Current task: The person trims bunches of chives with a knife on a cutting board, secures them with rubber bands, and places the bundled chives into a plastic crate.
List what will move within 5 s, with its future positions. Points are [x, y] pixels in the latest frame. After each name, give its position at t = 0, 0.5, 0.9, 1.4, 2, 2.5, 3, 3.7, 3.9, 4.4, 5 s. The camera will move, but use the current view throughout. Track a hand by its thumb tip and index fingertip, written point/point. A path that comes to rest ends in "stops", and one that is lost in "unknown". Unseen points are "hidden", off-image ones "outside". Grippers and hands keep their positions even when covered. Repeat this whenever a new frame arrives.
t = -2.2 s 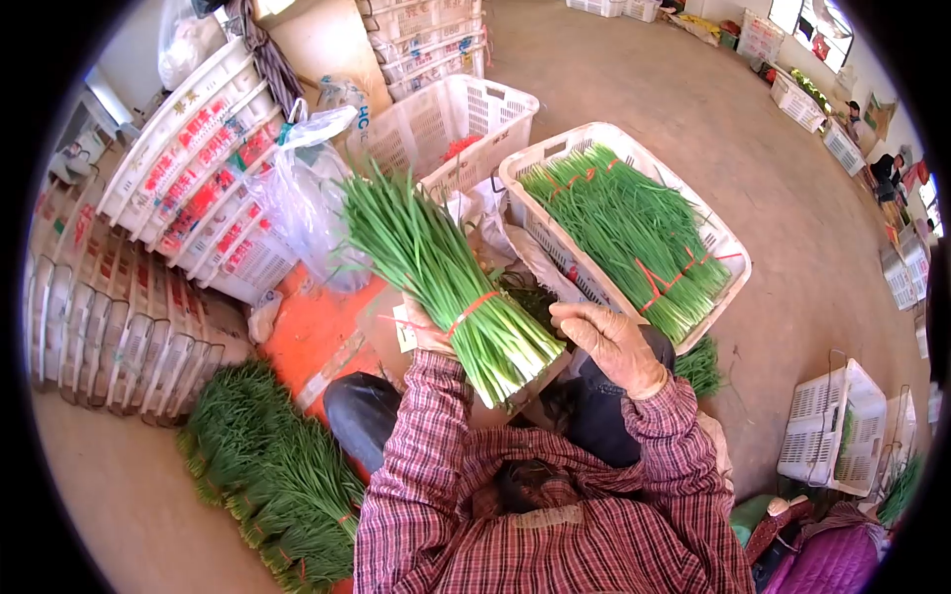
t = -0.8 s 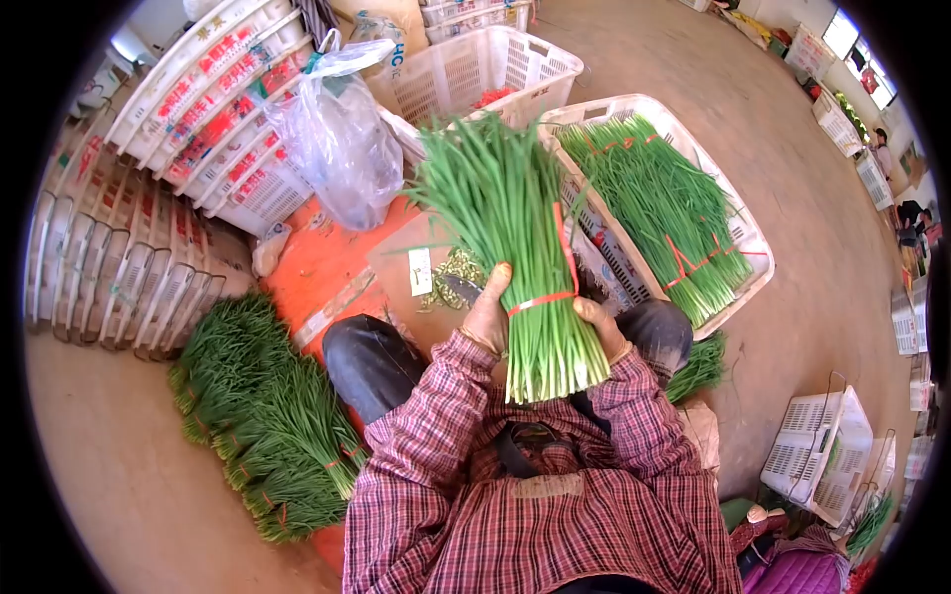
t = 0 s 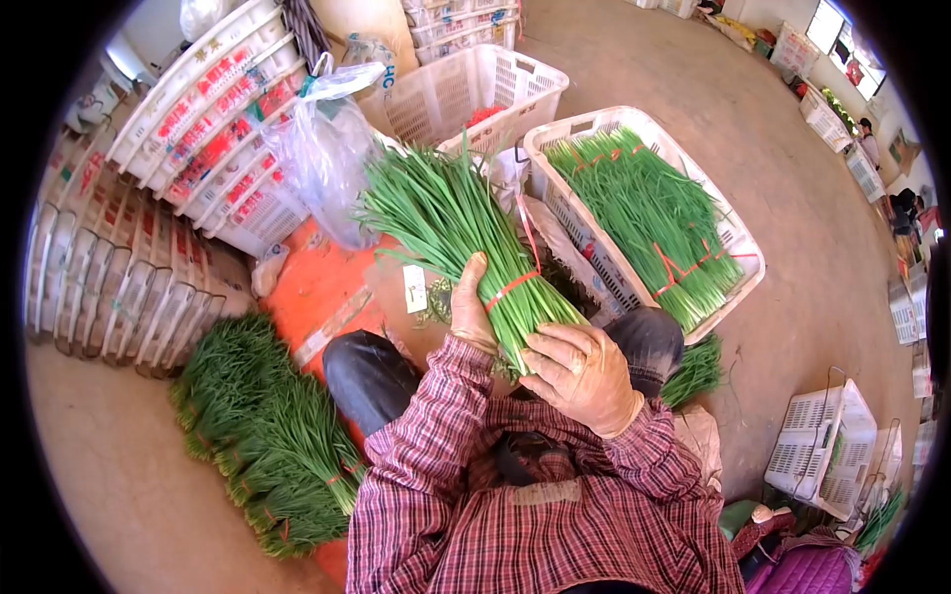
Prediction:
chive bunch tied with red band: [478, 255] [476, 253] [474, 260] [476, 265] [447, 270] [436, 284] [463, 298] [478, 310] [481, 306] [475, 289] [481, 267]
left hand: [479, 255]/[502, 248] [474, 263]/[498, 254] [468, 269]/[495, 262] [469, 274]/[492, 269] [450, 281]/[472, 272] [435, 312]/[467, 300] [449, 329]/[471, 313] [471, 334]/[500, 317] [476, 331]/[500, 315] [492, 324]/[501, 307] [485, 319]/[505, 307]
right hand: [531, 380]/[529, 354] [543, 369]/[537, 352] [530, 367]/[528, 359] [535, 378]/[538, 370] [563, 399]/[563, 392] [558, 344]/[538, 350] [524, 346]/[506, 339] [534, 330]/[526, 332] [540, 322]/[525, 324] [507, 362]/[510, 322] [492, 299]/[483, 277]

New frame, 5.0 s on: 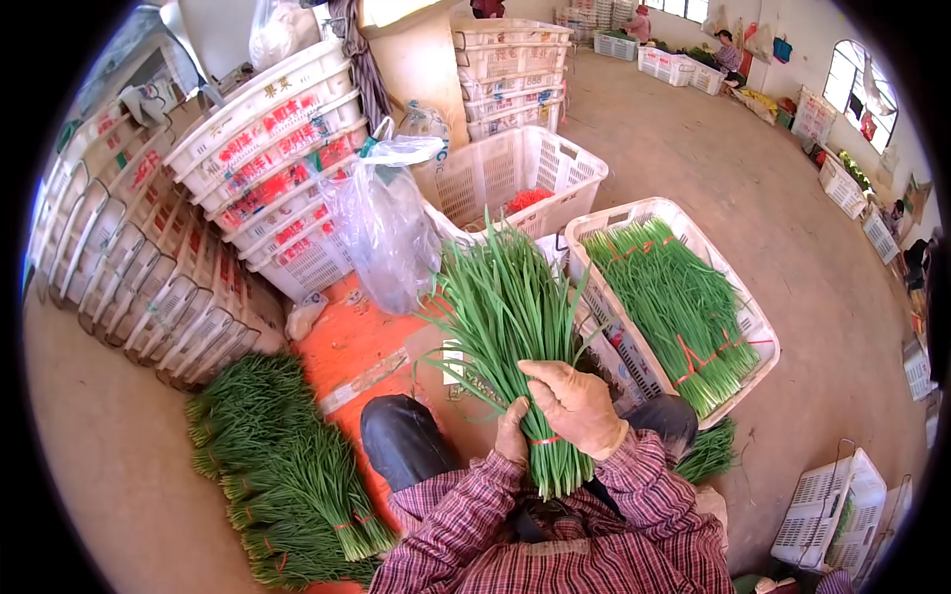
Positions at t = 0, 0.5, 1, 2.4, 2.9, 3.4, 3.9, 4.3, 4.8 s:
chive bunch tied with red band: [526, 353] [524, 358] [538, 357] [533, 384] [498, 386] stops
left hand: [522, 399]/[541, 389] [526, 403]/[542, 390] [533, 406]/[549, 398] [512, 399]/[541, 390] [489, 395]/[514, 392] [491, 400]/[516, 396] stops
right hand: [537, 383]/[531, 364] [527, 360]/[532, 337] [524, 318]/[536, 310] [598, 412]/[592, 409] [627, 419]/[630, 408] [643, 413]/[657, 390] stops

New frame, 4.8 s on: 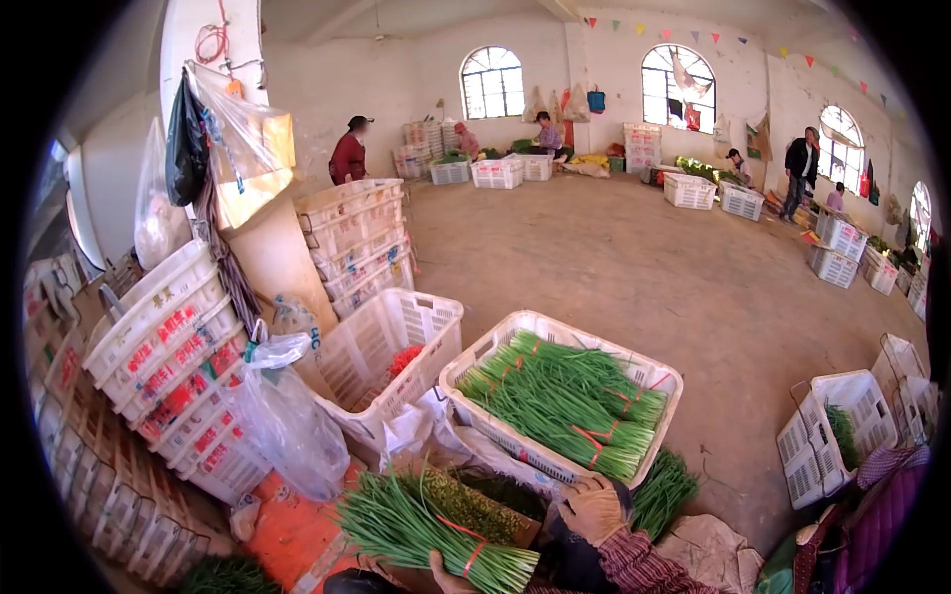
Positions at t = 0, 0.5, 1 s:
chive bunch tied with red band: [437, 538] [433, 527] [428, 520]

